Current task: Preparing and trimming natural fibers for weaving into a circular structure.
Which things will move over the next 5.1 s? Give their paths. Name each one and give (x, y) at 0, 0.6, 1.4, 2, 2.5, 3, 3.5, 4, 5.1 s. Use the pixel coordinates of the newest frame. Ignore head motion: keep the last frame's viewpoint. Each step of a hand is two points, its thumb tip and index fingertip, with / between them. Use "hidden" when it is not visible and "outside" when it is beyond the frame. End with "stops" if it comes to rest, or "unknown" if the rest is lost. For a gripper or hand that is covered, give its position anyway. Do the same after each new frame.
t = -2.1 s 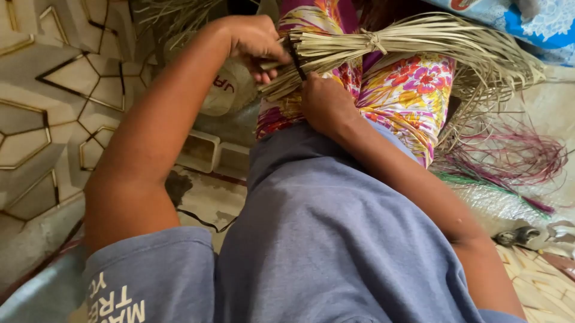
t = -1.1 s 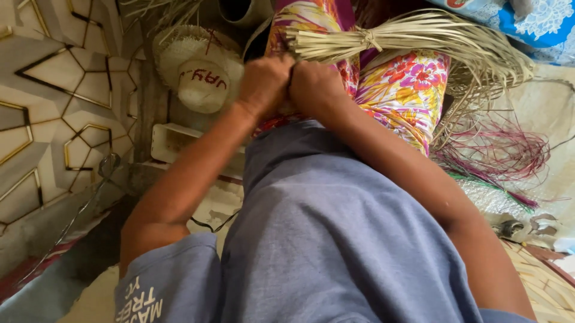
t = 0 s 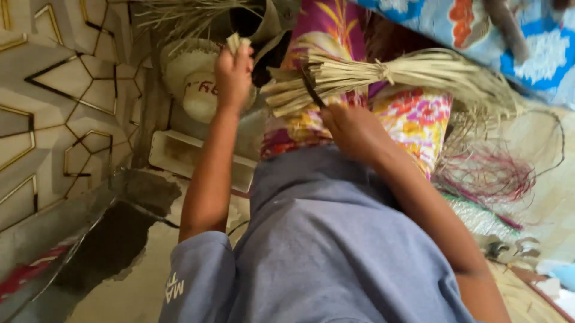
tied bundle of dried fiber strips: (395, 71) (395, 71) (395, 71) (395, 77) (392, 77) (369, 85) (377, 94) stops
curved knife: (314, 95) (357, 83) (355, 78) (310, 106) (304, 107) (375, 75) (378, 89) stops
left hand: (243, 46)/(253, 55) (260, 56)/(257, 57) outside (295, 102)/(281, 87) (286, 82)/(289, 97) (284, 97)/(284, 89) (290, 86)/(279, 95) (282, 88)/(272, 95) (290, 94)/(277, 105)
right hand: (323, 115)/(335, 127) (359, 99)/(350, 110) (356, 94)/(354, 108) (319, 127)/(327, 133) (309, 124)/(322, 133) (361, 99)/(366, 84) (366, 110)/(364, 94) (354, 109)/(361, 92) (356, 105)/(362, 89)

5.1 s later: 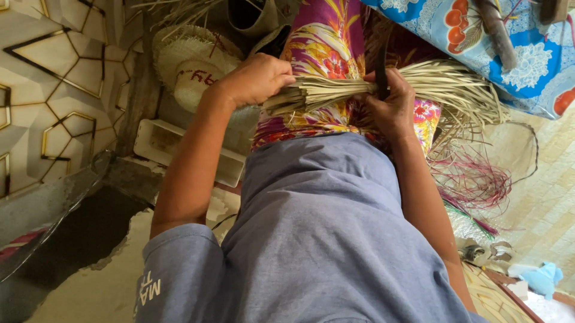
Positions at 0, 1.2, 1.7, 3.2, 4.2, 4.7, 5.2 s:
tied bundle of dried fiber strips: (373, 87) (409, 68) (406, 67) (406, 66) (411, 67) (416, 68) (407, 65)
curved knife: (382, 77) (390, 38) (317, 76) (310, 82) (310, 81) (307, 80) (304, 78)
left hand: (295, 79)/(281, 90) (305, 86)/(283, 85) (303, 98)/(277, 66) (295, 91)/(286, 63) (296, 83)/(290, 52) (299, 87)/(289, 93) (295, 84)/(285, 91)
right hand: (358, 95)/(366, 79) (387, 56)/(371, 70) (319, 91)/(329, 98) (316, 102)/(323, 104) (319, 101)/(323, 104) (313, 100)/(319, 102) (313, 105)/(317, 103)

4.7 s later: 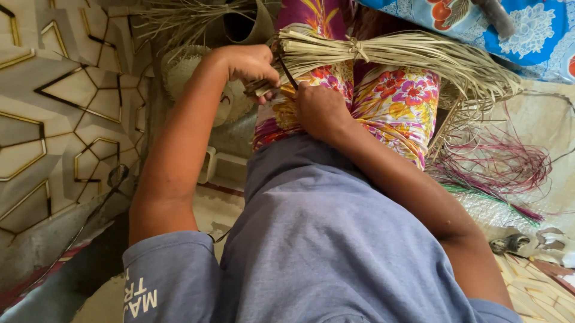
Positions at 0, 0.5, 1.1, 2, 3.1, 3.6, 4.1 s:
curved knife: (290, 77) (288, 76) (281, 68) (285, 78) (286, 77) (290, 84) hidden
left hand: (280, 85)/(269, 92) (281, 83)/(273, 91) (279, 95)/(280, 83) (278, 83)/(275, 87) (275, 94)/(277, 94) stops
right hand: (299, 96)/(306, 97) (301, 101)/(305, 99) (286, 84)/(294, 89) (300, 99)/(302, 97) (295, 95)/(305, 93) (301, 100)/(306, 98) (292, 95)/(296, 96)

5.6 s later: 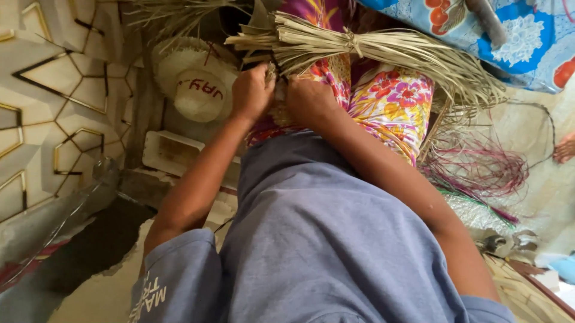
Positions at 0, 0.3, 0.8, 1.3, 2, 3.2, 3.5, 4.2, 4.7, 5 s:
tied bundle of dried fiber strips: (377, 46) (376, 43) (359, 44) (359, 44) (359, 44) (369, 50) (372, 45) (363, 47) (367, 45) (368, 48)
curved knife: hidden hidden (295, 102) (331, 62) (308, 60) (277, 78) hidden hidden hidden hidden
left hand: (275, 78)/(269, 76) (280, 80)/(282, 76) (235, 85)/(234, 85) (256, 58)/(254, 64) (250, 4)/outside (266, 80)/(257, 91) (260, 81)/(262, 73) (253, 81)/(243, 77) (258, 79)/(257, 81) (266, 84)/(265, 84)
right hand: (294, 91)/(297, 92) (287, 91)/(293, 91) (305, 116)/(319, 124) (330, 77)/(333, 95) (312, 77)/(309, 96) (289, 103)/(295, 100) (286, 99)/(290, 94) (277, 81)/(285, 87) (277, 96)/(286, 90) (275, 85)/(278, 88)

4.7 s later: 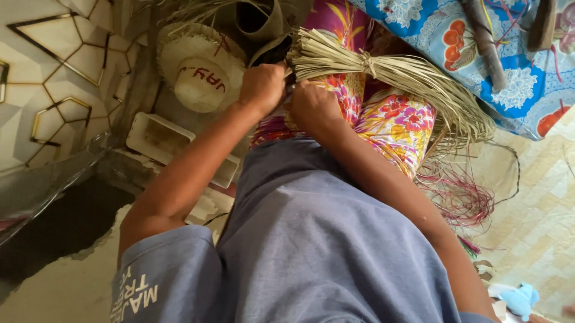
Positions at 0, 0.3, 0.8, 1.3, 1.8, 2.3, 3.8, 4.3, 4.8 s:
curved knife: hidden hidden hidden hidden hidden hidden (391, 102) (428, 90) (450, 20)
left hand: (279, 80)/(277, 82) (287, 87)/(286, 87) (280, 71)/(270, 74) (278, 78)/(278, 79) (280, 67)/(273, 74) (275, 78)/(274, 74) (272, 53)/(258, 51) (239, 28)/(247, 33) (377, 62)/(390, 46)
right hand: (296, 101)/(304, 96) (295, 90)/(296, 93) (295, 91)/(305, 86) (294, 95)/(301, 89) (291, 100)/(302, 93) (294, 99)/(302, 99) (373, 105)/(366, 120) (418, 100)/(406, 102) (466, 35)/(472, 5)

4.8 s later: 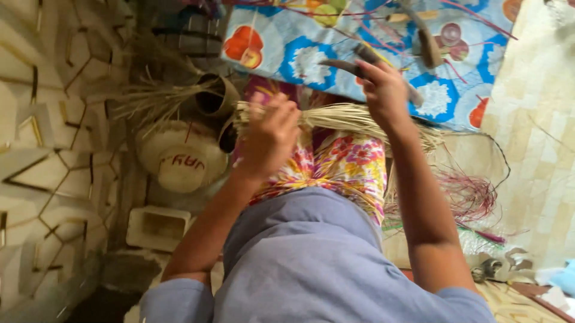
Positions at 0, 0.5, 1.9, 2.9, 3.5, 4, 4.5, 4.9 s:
tied bundle of dried fiber strips: (337, 116) (334, 119) (340, 124) (408, 47) outside outside outside outside
curved knife: (352, 68) (329, 60) (340, 62) stops
left hand: (294, 125)/(298, 111) (314, 120)/(319, 108) (201, 121)/(198, 100) (330, 17)/outside unknown
right hand: (362, 80)/(354, 60) (339, 75)/(337, 57) (476, 148)/(483, 135) (536, 122)/(560, 121) outside (540, 59)/(568, 35) (427, 85)/(426, 79) (416, 74)/(415, 67)

